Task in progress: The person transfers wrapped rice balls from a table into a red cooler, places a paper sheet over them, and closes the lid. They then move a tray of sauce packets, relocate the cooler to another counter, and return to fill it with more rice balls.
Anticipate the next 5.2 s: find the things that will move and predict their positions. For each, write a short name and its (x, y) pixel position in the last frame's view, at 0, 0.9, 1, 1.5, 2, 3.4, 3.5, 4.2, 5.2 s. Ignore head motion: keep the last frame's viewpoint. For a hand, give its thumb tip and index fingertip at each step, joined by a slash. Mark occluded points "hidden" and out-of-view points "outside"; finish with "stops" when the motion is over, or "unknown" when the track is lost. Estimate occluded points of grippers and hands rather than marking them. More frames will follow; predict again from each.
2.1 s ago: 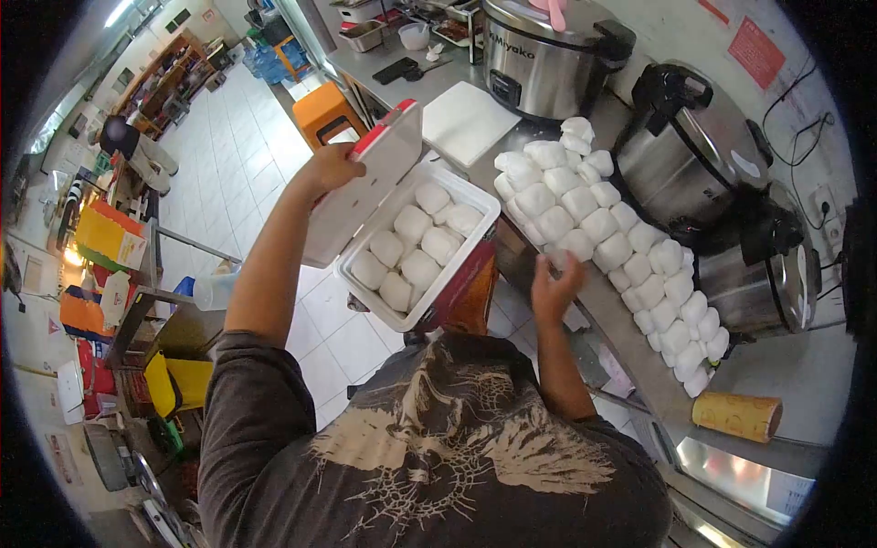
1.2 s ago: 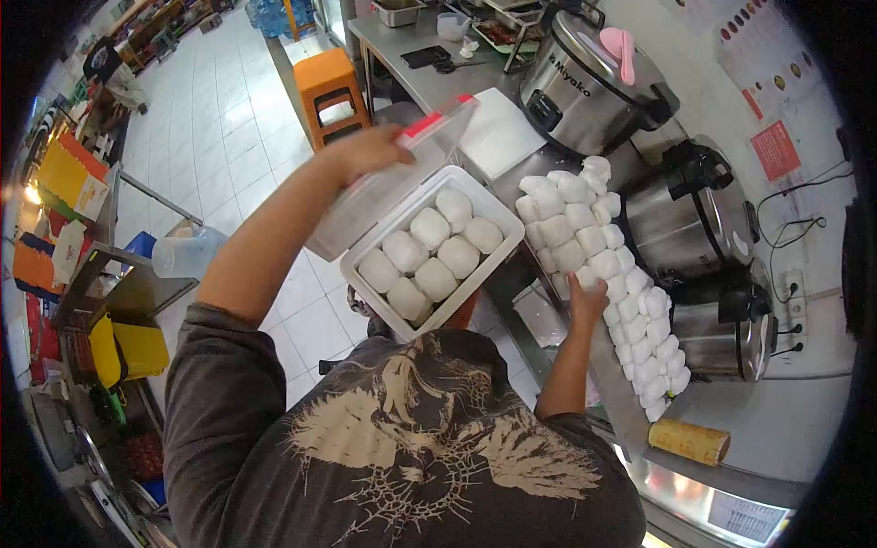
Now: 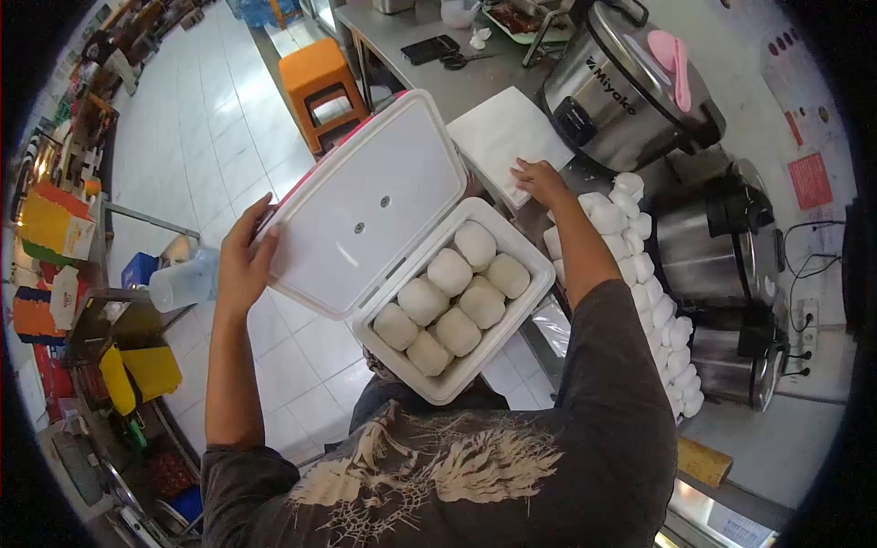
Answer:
left hand: (274, 228)/(269, 196) (311, 350)/(286, 337) (367, 346)/(341, 328) (430, 353)/(416, 332) (429, 354)/(416, 333) (515, 164)/(503, 173) (511, 159)/(505, 174) (513, 158)/(509, 172) (508, 160)/(511, 163)
right hand: (516, 188)/(510, 168) (526, 185)/(527, 175) (525, 187)/(526, 176) (522, 179)/(526, 178) (520, 175)/(522, 175) (525, 182)/(526, 171) (522, 183)/(520, 176) (517, 176)/(516, 170) (528, 165)/(530, 164)

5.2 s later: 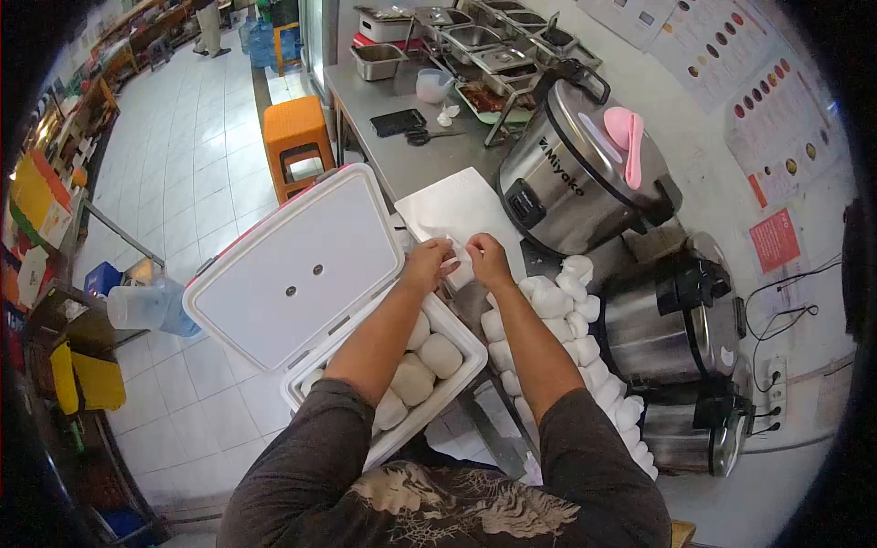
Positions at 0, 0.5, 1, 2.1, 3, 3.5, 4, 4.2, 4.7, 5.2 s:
red cooler box with white interior: (381, 348) (381, 348) (381, 348) (381, 348) (381, 348) (381, 348) (376, 365) (386, 376) stops
white paper sheet: (460, 216) (461, 218) (460, 218) (479, 330) (387, 388) (385, 382) (397, 404) (391, 398) (393, 411) (418, 421)
left hand: (450, 241)/(452, 243) (450, 239)/(451, 241) (450, 243)/(448, 241) (382, 291)/(391, 295) (396, 424)/(374, 376) (392, 431)/(360, 370) (231, 283)/(220, 254) (236, 307)/(231, 277) (381, 417)/(390, 395) (379, 424)/(388, 401)
right hand: (469, 247)/(471, 246) (459, 249)/(463, 247) (469, 243)/(470, 243) (460, 392)/(447, 383) (390, 406)/(373, 354) (400, 398)/(382, 332) (420, 446)/(418, 413) (385, 420)/(376, 380) (388, 404)/(363, 364) (421, 391)/(395, 357)

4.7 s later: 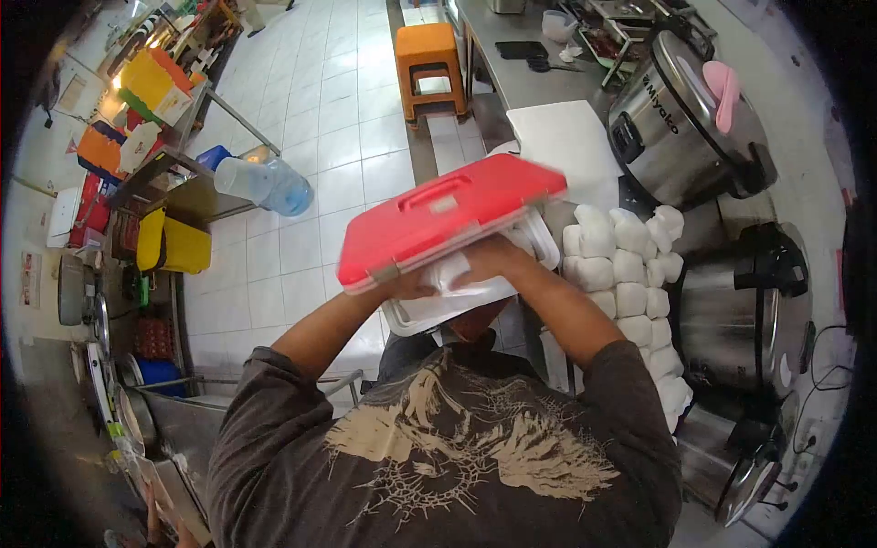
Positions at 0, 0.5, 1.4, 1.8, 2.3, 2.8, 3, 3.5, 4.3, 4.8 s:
red cooler box with white interior: (455, 240) (455, 240) (461, 246) (463, 247) (456, 246) (442, 239) (437, 240) (413, 213) (379, 80) (457, 82)
white paper sheet: (452, 278) (471, 294) (473, 295) hidden hidden hidden hidden hidden hidden hidden
left hand: (439, 278)/(454, 258) (434, 283)/(449, 261) (426, 290)/(444, 265) (318, 352)/(325, 338) (387, 191)/(393, 202) (362, 243)/(380, 283) (364, 268)/(374, 286) (338, 227)/(336, 246) (328, 115)/(322, 129) (424, 98)/(422, 104)
right hand: (450, 272)/(440, 226) (485, 268)/(471, 227) (505, 281)/(506, 249) (523, 342)/(524, 343) (525, 288)/(524, 291) (527, 193)/(538, 203) (526, 185)/(529, 196) (515, 201)/(520, 213) (448, 80)/(445, 83) (514, 100)/(518, 106)

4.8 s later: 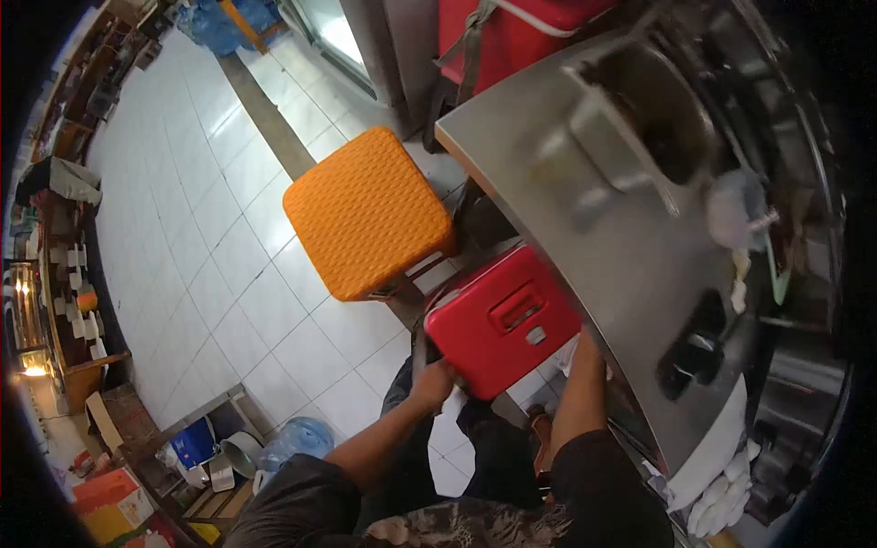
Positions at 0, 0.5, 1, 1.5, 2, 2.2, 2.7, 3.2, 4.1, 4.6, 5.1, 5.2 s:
red cooler box with white interior: (504, 319) (510, 260) (510, 251) stops
square steel food pan: (641, 126) (641, 126) (641, 126) (641, 126) (627, 144) (632, 170) (654, 227) (649, 240) (645, 251) stops
tray of sauce packets: outside outside outside outside outside outside outside outside outside outside (568, 41) (584, 53)
left hand: (454, 367)/(452, 368) (510, 266)/(509, 272) (345, 393)/(348, 387) (265, 422)/(270, 420) outside/(369, 8) outside outside outside outside outside (402, 26)/(429, 44) (418, 45)/(444, 60)
right hand: (593, 284)/(594, 283) (598, 282)/(611, 287) (431, 404)/(433, 381) (344, 151)/(366, 134) (699, 184)/(681, 194) (710, 208)/(697, 208) (719, 284)/(701, 280) (701, 289)/(693, 281) outside outside/(529, 2) (611, 136)/(596, 135) (628, 164)/(608, 156)

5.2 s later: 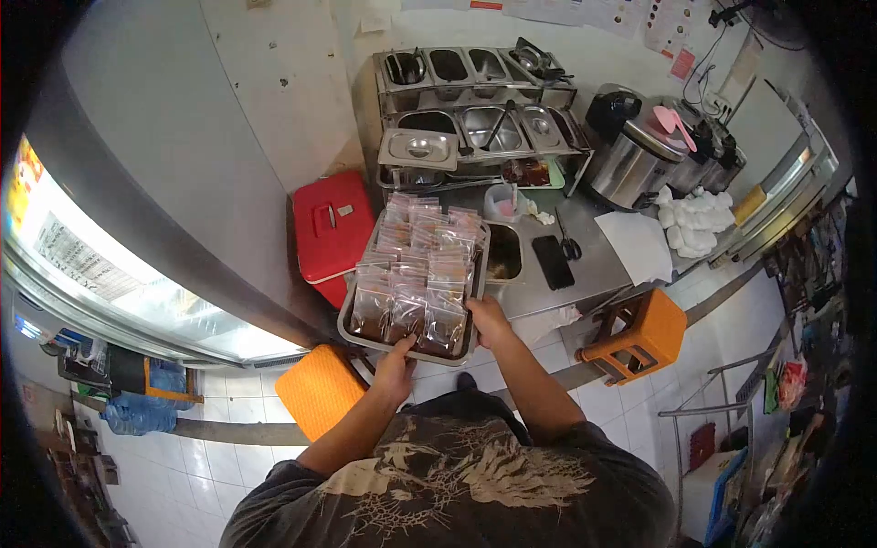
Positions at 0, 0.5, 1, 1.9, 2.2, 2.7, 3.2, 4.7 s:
tray of sauce packets: (417, 275) (442, 268) (456, 257) (455, 249) stops
red cooler box with grey strap: (333, 230) (333, 230) (333, 230) (331, 235) (322, 260) (325, 345) (363, 453) (710, 309)
left hand: (411, 338)/(411, 332) (446, 322)/(446, 317) (413, 349)/(418, 354) (334, 268)/(346, 284) (312, 267)/(325, 285) (286, 342)/(298, 352) (345, 458)/(348, 461) (692, 327)/(691, 338)
right hand: (465, 299)/(458, 298) (494, 278)/(487, 285) (525, 283)/(510, 291) (513, 446)/(515, 458) (518, 442)/(514, 447) (489, 529)/(487, 526) (496, 538)/(491, 541) (743, 352)/(735, 354)

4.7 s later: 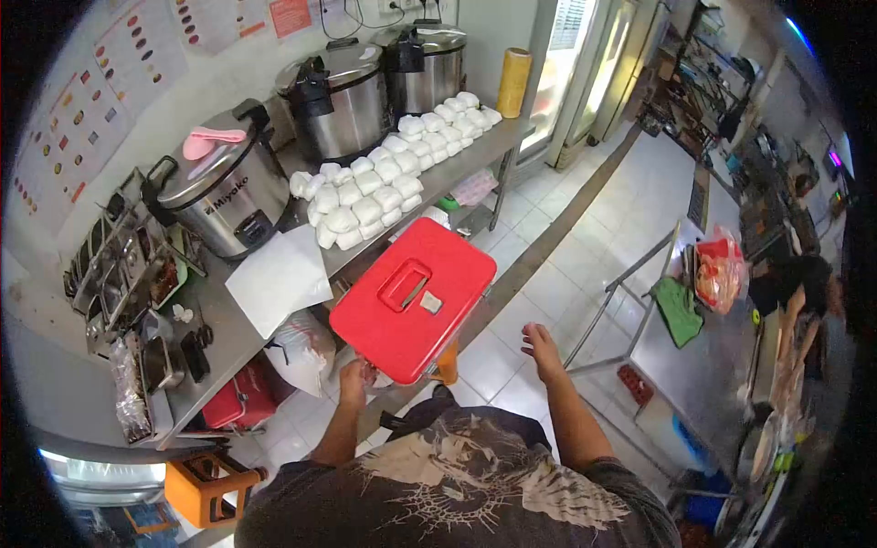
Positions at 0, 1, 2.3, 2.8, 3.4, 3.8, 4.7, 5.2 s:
red cooler box with grey strap: (414, 299) (479, 218) (412, 264) (412, 274) (397, 287) (409, 276) (415, 293) (415, 277)
white wrapped rice ball: hidden (440, 159) (404, 194) (427, 217) (412, 310) (403, 348) stops
white wrapped rice ball: (467, 100) (467, 100) (467, 100) (467, 100) (467, 100) (467, 100) (453, 111) (459, 101)
left hand: (360, 355)/(365, 370) (396, 320)/(380, 337) (392, 343)/(372, 355) (387, 354)/(379, 363) (388, 352)/(374, 358) (391, 354)/(379, 360) (389, 371)/(378, 386) (390, 359)/(380, 373)
right hand: (531, 326)/(523, 329) (459, 176)/(451, 198) (392, 189)/(393, 189) (430, 217)/(416, 215) (409, 320)/(412, 305) (399, 325)/(387, 308) (454, 115)/(452, 102) (459, 107)/(452, 97)

